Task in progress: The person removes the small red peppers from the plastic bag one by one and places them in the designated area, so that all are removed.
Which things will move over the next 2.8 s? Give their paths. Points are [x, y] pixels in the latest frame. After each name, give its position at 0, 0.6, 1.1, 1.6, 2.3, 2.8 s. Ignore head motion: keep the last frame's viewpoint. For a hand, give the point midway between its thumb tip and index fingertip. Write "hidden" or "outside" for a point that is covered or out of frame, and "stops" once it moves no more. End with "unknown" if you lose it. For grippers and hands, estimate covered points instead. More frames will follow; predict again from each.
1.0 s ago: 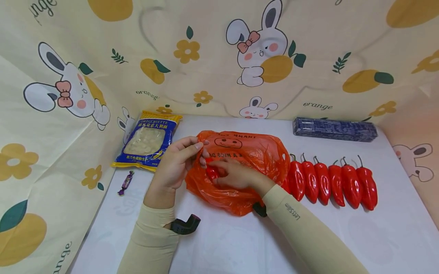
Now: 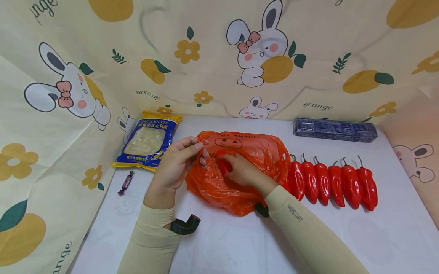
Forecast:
small red pepper: [224, 165] [227, 168] [233, 167] [244, 167] [283, 172] [321, 175]
right hand: [225, 166] [227, 167] [233, 160] [246, 162] [288, 166] [324, 165]

